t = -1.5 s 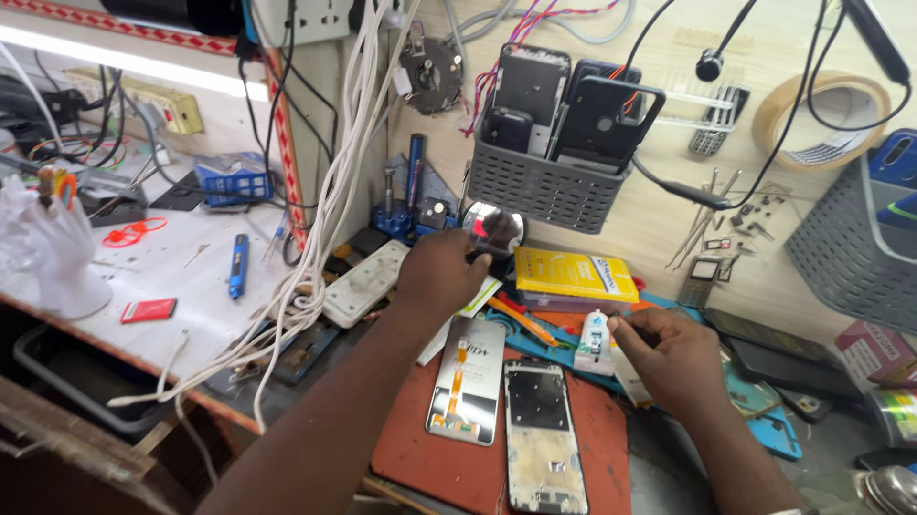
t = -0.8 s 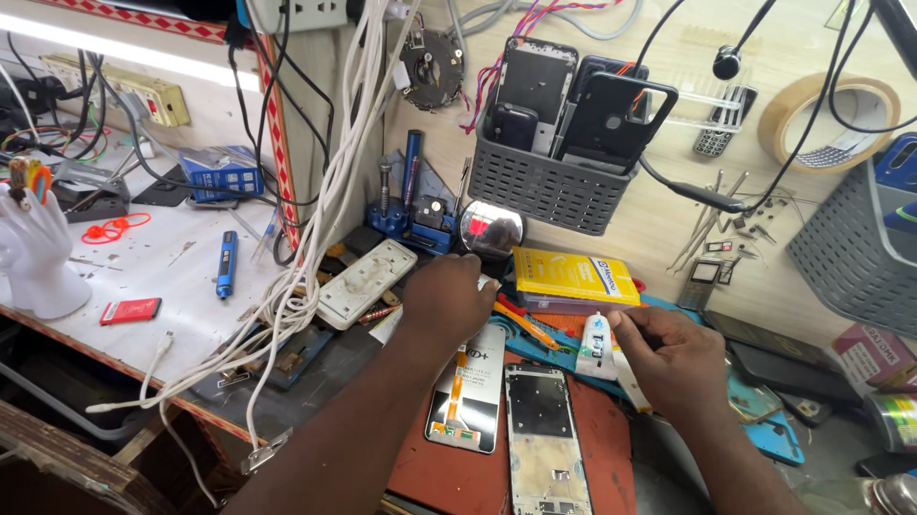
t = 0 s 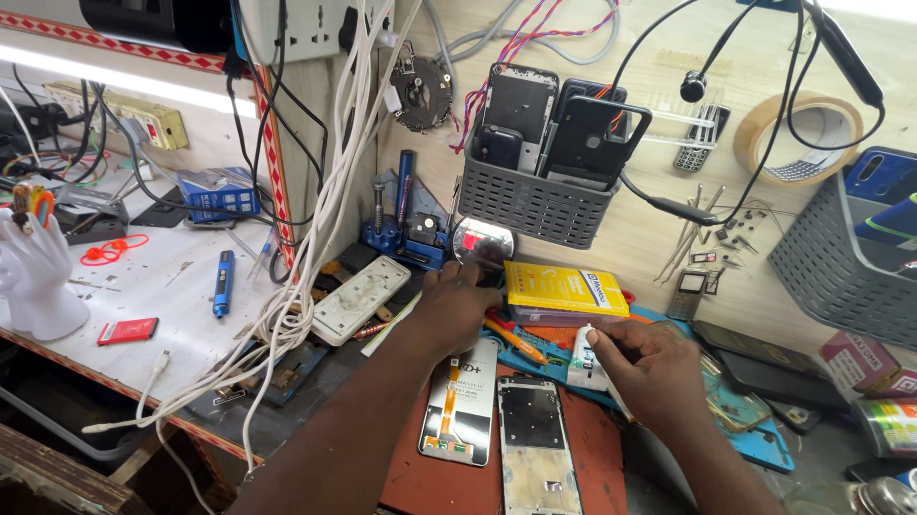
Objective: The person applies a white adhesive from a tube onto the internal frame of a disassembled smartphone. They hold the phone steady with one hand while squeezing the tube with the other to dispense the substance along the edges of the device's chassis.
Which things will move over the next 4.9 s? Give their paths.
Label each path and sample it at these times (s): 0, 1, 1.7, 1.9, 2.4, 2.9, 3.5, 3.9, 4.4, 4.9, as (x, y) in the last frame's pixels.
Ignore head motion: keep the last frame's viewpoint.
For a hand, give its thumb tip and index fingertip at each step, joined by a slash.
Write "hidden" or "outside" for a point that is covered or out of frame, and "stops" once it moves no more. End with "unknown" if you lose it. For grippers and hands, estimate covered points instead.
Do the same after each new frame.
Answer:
white and green paper packet: (397, 326) (397, 326) (397, 326) (397, 326) (397, 326) (397, 326) (435, 288) (413, 295) (406, 302) (406, 302)
left hand: (470, 317)/(496, 308) (497, 436)/(493, 405) (507, 430)/(495, 393) (507, 429)/(494, 390) (508, 441)/(490, 390) (418, 484)/(366, 391) (476, 295)/(442, 247) (471, 291)/(450, 248) (492, 335)/(457, 314) (490, 339)/(456, 318)
right hand: (591, 340)/(599, 328) (602, 343)/(607, 340) (596, 345)/(602, 338) (593, 347)/(601, 342) (590, 352)/(600, 349) (600, 344)/(607, 339) (602, 334)/(608, 325) (596, 337)/(605, 327) (586, 344)/(599, 334) (564, 374)/(583, 355)

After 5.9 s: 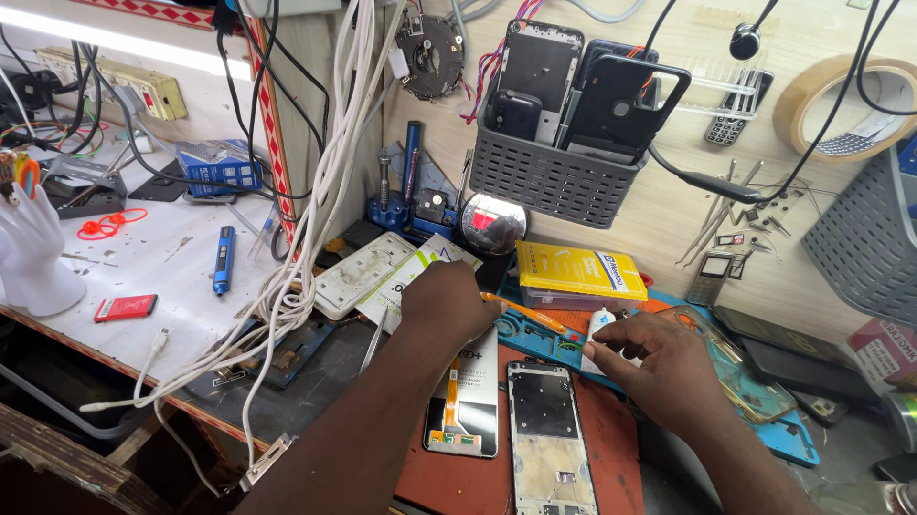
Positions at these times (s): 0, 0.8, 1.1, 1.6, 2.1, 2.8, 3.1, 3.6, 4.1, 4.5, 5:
white adhesive tube: (599, 340) (599, 340) (599, 340) (599, 340) (599, 340) (599, 340) (599, 340) (619, 316) (639, 297) (651, 296) (574, 342)
left hand: (503, 311)/(465, 290) (534, 300)/(501, 292) (521, 311)/(488, 297) (526, 313)/(492, 301) (492, 289)/(494, 287) (503, 271)/(490, 259) (517, 273)/(503, 262) (540, 292)/(522, 287) (536, 387)/(512, 353) (518, 307)/(497, 301) (513, 287)/(492, 296)
right hand: (585, 348)/(600, 340) (611, 322)/(622, 330) (609, 327)/(625, 332) (601, 335)/(614, 331) (710, 317)/(717, 308) (662, 330)/(667, 324) (619, 340)/(629, 321) (654, 324)/(638, 316) (665, 318)/(667, 311) (668, 309)/(688, 289) (595, 347)/(595, 321)

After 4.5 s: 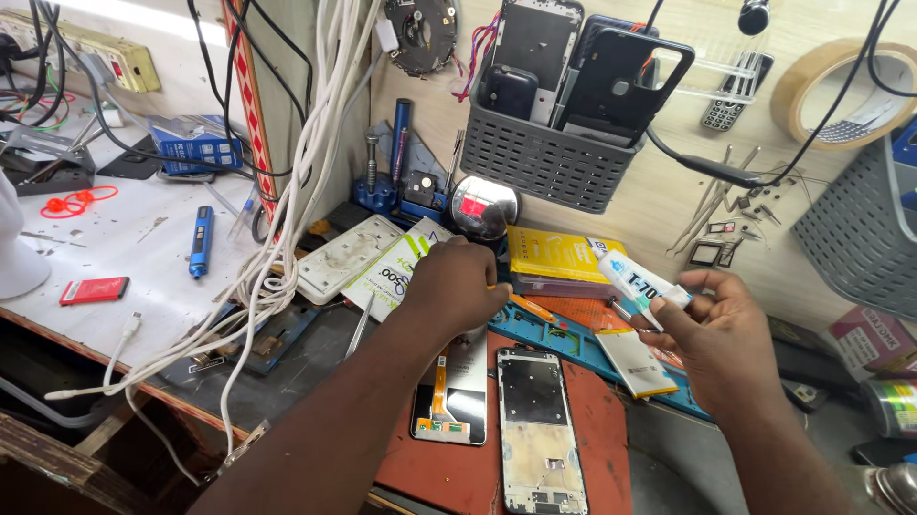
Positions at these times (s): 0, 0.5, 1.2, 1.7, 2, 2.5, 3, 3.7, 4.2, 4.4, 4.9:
white adhesive tube: (639, 285) (559, 331) (552, 336) (554, 335) (557, 337) (564, 337) (570, 335) (574, 336) (568, 337) stops
left hand: (504, 294)/(483, 288) (500, 273)/(478, 282) (502, 278)/(479, 288) (504, 279)/(480, 288) stops
right hand: (657, 298)/(677, 278) (583, 336)/(583, 309) (575, 342)/(575, 320) (576, 339)/(576, 316) (576, 340)/(576, 319) (583, 341)/(582, 316) (591, 338)/(592, 313) (596, 339)/(595, 310) (591, 342)/(590, 313) stops

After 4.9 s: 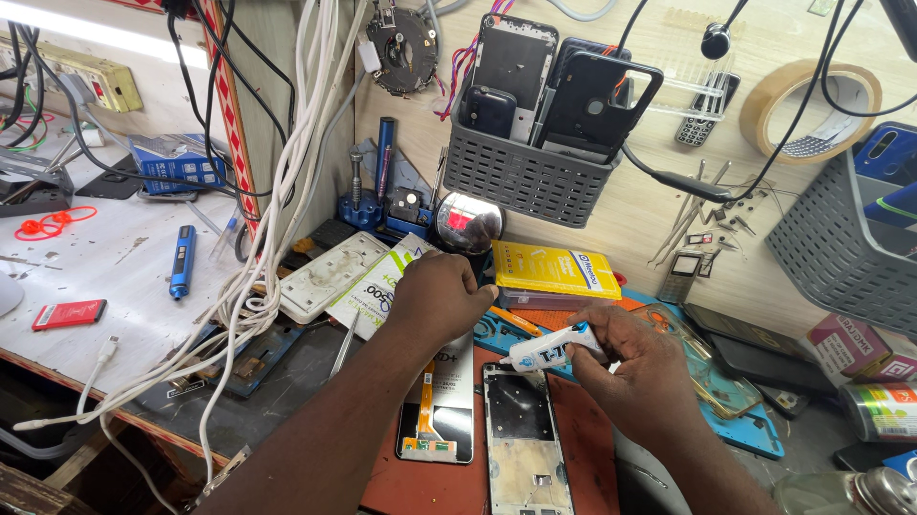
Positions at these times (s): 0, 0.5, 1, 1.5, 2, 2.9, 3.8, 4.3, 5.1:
white adhesive tube: (552, 349) (546, 352) (549, 349) (543, 353) (543, 355) (543, 358) (543, 357) (544, 363) (544, 367)
right hand: (572, 352)/(573, 325) (565, 354)/(565, 329) (571, 352)/(569, 334) (565, 357)/(564, 335) (565, 356)/(563, 338) (567, 357)/(564, 330) (566, 361)/(563, 337) (561, 359)/(565, 344) (565, 365)/(562, 350)

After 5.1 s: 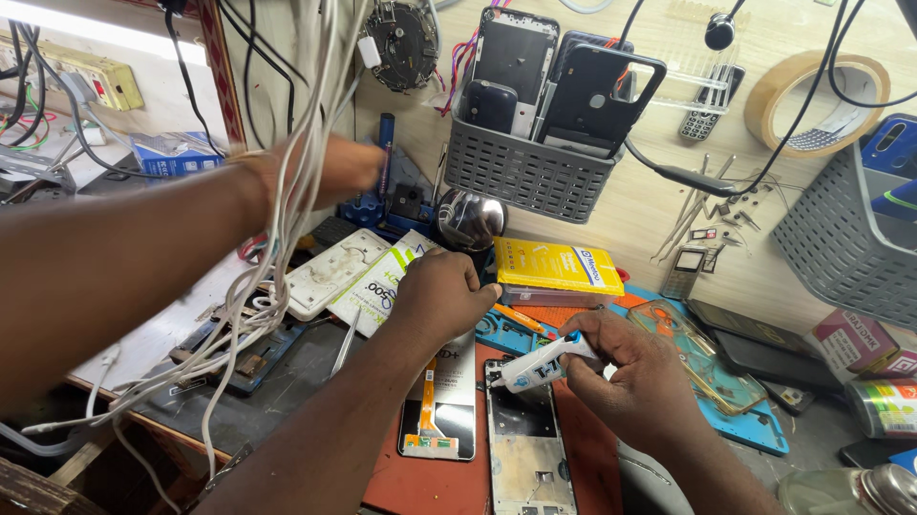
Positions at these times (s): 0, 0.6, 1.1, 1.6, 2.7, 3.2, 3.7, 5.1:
white adhesive tube: (546, 363) (546, 368) (545, 366) (546, 374) (545, 376) (544, 385) (543, 388) (540, 401)
right hand: (568, 361)/(564, 346) (570, 366)/(568, 347) (564, 361)/(565, 343) (568, 370)/(565, 353) (573, 372)/(565, 354) (566, 375)/(561, 355) (570, 381)/(565, 362) (575, 393)/(559, 375)

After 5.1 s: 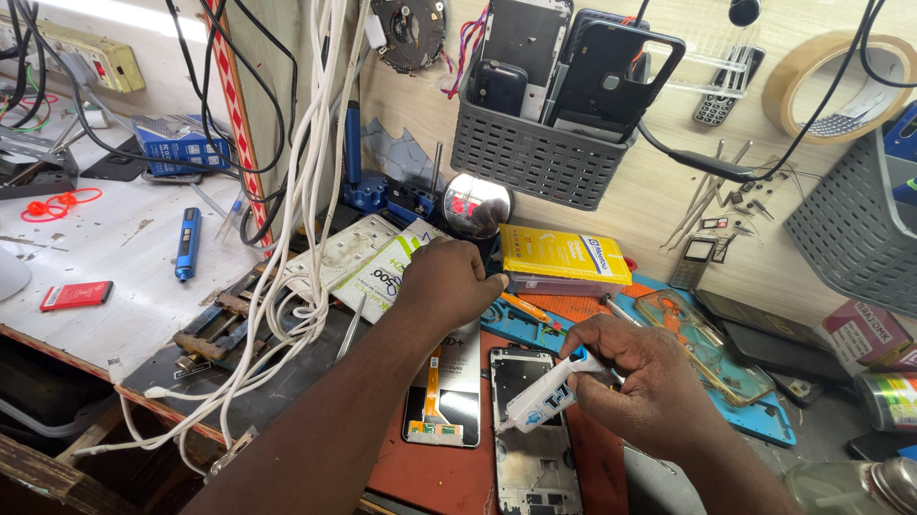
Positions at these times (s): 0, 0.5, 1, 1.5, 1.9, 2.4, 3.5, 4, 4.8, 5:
left hand: (504, 286)/(473, 289) (491, 240)/(464, 251) (501, 230)/(471, 248) (501, 240)/(474, 255) (502, 244)/(473, 258) stops
right hand: (583, 386)/(567, 367) (580, 378)/(571, 361) (579, 370)/(571, 346) (583, 382)/(569, 365) (584, 387)/(567, 370) (582, 390)/(568, 372) stops

